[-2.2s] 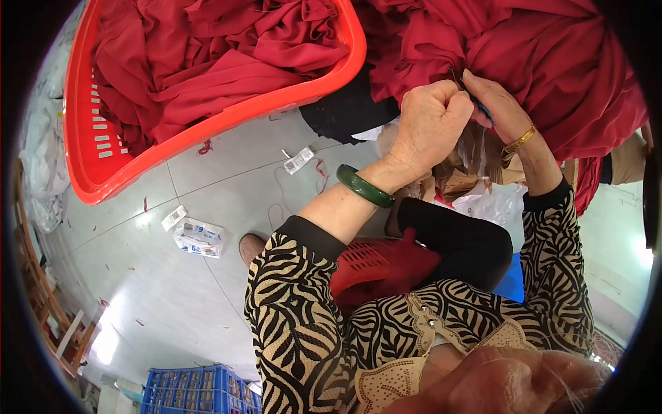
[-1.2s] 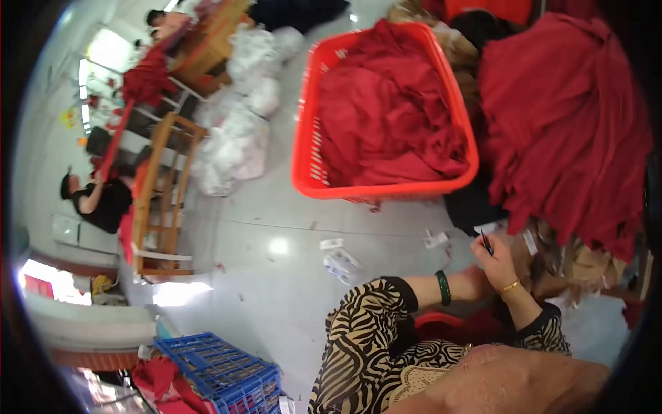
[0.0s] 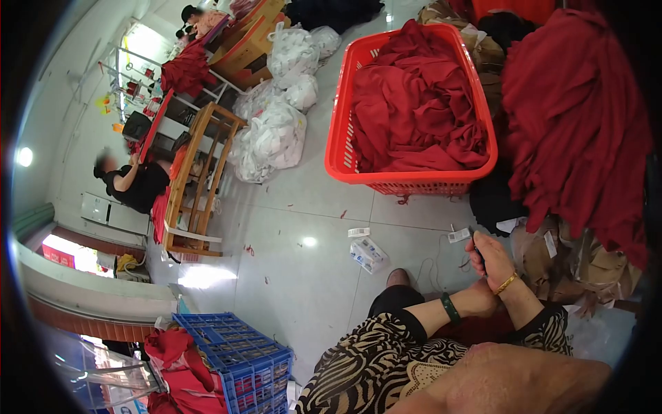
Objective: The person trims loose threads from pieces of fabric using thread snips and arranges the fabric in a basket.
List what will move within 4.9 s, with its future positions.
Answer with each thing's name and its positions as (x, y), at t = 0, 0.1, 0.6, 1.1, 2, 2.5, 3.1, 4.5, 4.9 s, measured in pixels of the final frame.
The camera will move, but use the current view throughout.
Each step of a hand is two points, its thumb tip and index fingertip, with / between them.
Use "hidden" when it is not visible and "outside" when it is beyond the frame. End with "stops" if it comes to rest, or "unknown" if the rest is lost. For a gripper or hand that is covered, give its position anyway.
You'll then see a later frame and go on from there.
blue-handled thread snips: (477, 249) (479, 253) (482, 258) (475, 245) (469, 252) (466, 258) (494, 248) (500, 233) (502, 235)
left hand: (495, 302)/(501, 296) (495, 302)/(502, 296) (499, 303)/(500, 300) (497, 308)/(500, 304) (490, 297)/(495, 294) (485, 304)/(491, 302) (486, 304)/(486, 303) (494, 314)/(501, 304) (554, 321)/(569, 306)
right hand: (480, 232)/(470, 249) (482, 232)/(471, 248) (481, 232)/(474, 245) (466, 251)/(468, 251) (467, 256)/(469, 254) (465, 266)/(467, 266) (489, 240)/(486, 246) stops

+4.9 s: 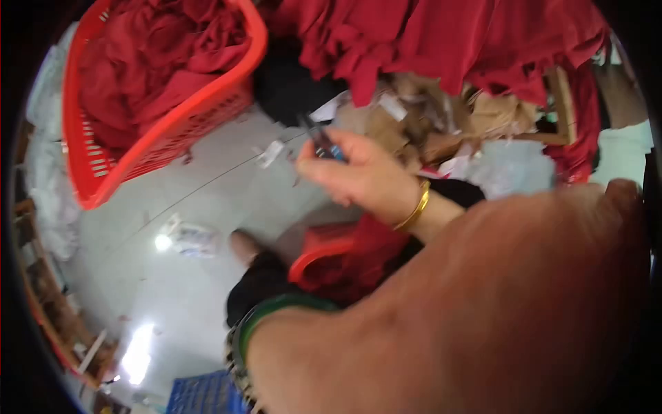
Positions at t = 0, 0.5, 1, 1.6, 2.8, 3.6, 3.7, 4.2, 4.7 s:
blue-handled thread snips: (325, 144) (323, 160) (326, 150) (331, 147) (359, 129) (368, 131) (367, 127) (351, 115) (415, 87)
large red plastic basket: (160, 88) (160, 88) (160, 88) (160, 88) (160, 88) (160, 88) (137, 83) (142, 116) (197, 186)
crumpled dark red fabric: (157, 64) (157, 64) (157, 64) (157, 64) (157, 64) (157, 64) (157, 64) (155, 97) (201, 154)
left hand: (556, 321)/(575, 277) (532, 302)/(546, 285) (493, 351)/(514, 333) (470, 377)/(497, 358) unknown
right hand: (298, 173)/(301, 170) (310, 176)/(313, 175) (306, 170)/(309, 169) (311, 170)/(315, 170) (332, 141)/(332, 138) (335, 153)/(334, 158) (333, 150)/(332, 154) (319, 136)/(318, 135) (389, 74)/(386, 85)

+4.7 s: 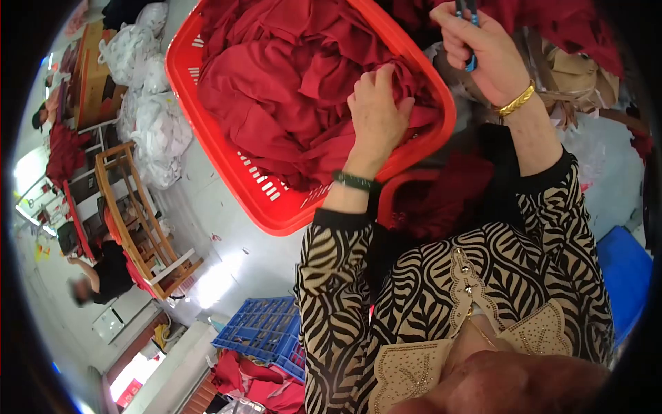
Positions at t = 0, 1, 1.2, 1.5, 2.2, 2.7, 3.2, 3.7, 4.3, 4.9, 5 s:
blue-handled thread snips: (467, 19) (378, 77) (379, 86) (394, 63) (394, 68) (396, 66) (395, 70) (429, 50) (390, 94) (384, 98) (384, 99)
crumpled dark red fabric: (312, 88) (280, 118) (268, 135) (278, 144) (275, 130) (283, 118) (286, 113) (287, 114) (288, 108) (292, 108) (293, 109)
left hand: (410, 99)/(395, 76) (380, 104)/(379, 99) (362, 105)/(355, 98) (386, 108)/(379, 100) (383, 107)/(372, 96) (362, 105)/(356, 102) (388, 106)/(387, 97) (350, 104)/(348, 100) (359, 104)/(357, 97) (367, 108)/(367, 101) (368, 108)/(368, 101)
right hand: (444, 10)/(445, 18) (364, 94)/(368, 89) (366, 103)/(367, 95) (380, 84)/(378, 69) (379, 88)/(376, 75) (384, 84)/(380, 77) (380, 84)/(381, 82) (414, 19)/(403, 37) (376, 99)/(385, 104) (376, 106)/(381, 103) (378, 106)/(385, 105)

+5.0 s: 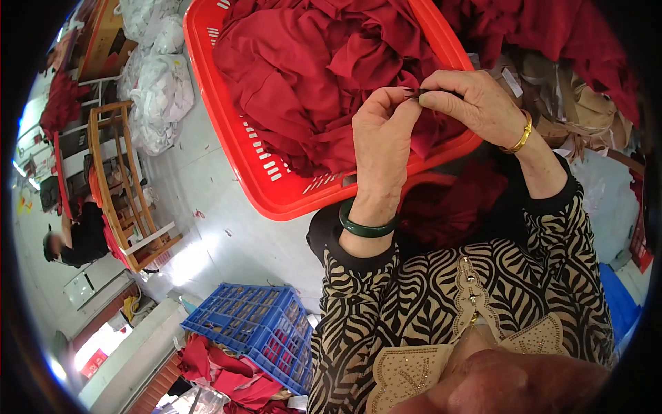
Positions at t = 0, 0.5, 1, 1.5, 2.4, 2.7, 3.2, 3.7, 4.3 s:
blue-handled thread snips: (431, 92) (514, 44) (481, 36) (480, 40) (473, 40) (478, 43) (465, 52) (455, 54) (473, 45)
crumpled dark red fabric: (332, 81) (344, 87) (347, 80) (342, 78) (340, 84) (343, 80) (350, 93) (350, 86) (353, 83)
left hand: (415, 98)/(415, 91) (194, 164)/(202, 153) (295, 83)/(288, 79) (451, 115)/(442, 108) (408, 112)/(384, 106) (408, 115)/(390, 111) (273, 65)/(277, 65) (431, 79)/(430, 68) (418, 67)/(418, 68)
right hand: (427, 98)/(428, 99) (515, 15)/(493, 24) (463, 33)/(456, 45) (462, 35)/(459, 47) (456, 39)/(452, 49) (460, 38)/(455, 51) (449, 50)/(445, 60) (437, 59)/(433, 64) (450, 43)/(455, 55)

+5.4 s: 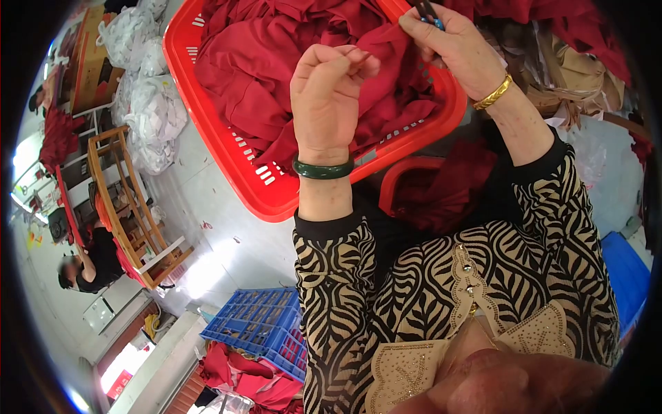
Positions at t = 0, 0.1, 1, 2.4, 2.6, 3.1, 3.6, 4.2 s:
blue-handled thread snips: (430, 17) (425, 18) (415, 67) (470, 24) (443, 28) (447, 26) (437, 22) (401, 22)
left hand: (343, 60)/(344, 63) (337, 59)/(337, 65) (346, 63)/(351, 59) (466, 177)/(468, 157) (385, 94)/(362, 66) (331, 77)/(325, 65) (293, 46)/(300, 39) (344, 43)/(347, 37)
right hand: (407, 14)/(415, 27) (402, 18)/(412, 31) (405, 25)/(391, 75) outside outside/(430, 13) outside/(430, 18) (414, 15)/(413, 25) (381, 33)/(384, 35)

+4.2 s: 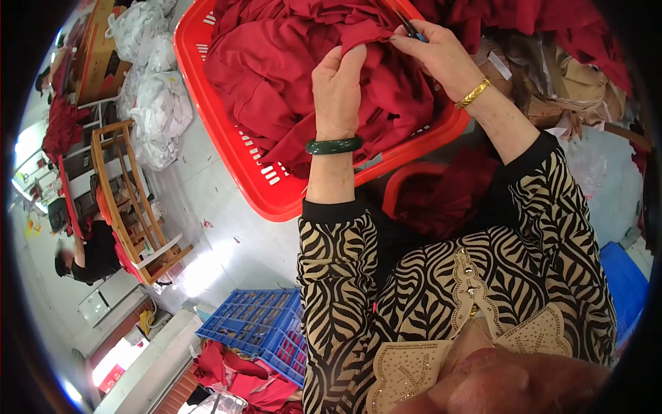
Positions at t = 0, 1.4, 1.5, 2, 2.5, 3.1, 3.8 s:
blue-handled thread snips: (413, 30) (419, 23) (423, 15) hidden hidden (433, 25) (439, 21)
crumpled dark red fabric: (323, 79) (312, 87) (307, 89) (301, 89) (302, 90) (309, 87) (317, 81)
left hand: (357, 49)/(360, 43) (380, 53)/(378, 43) (369, 47)/(368, 40) (362, 47)/(363, 43) (385, 57)/(385, 53) (418, 108)/(406, 98) (396, 99)/(385, 99)
right hand: (393, 40)/(395, 43) (395, 23)/(400, 30) (401, 13)/(405, 27) (380, 44)/(384, 68) (396, 26)/(392, 45) (414, 13)/(407, 17) (417, 11)/(414, 16)

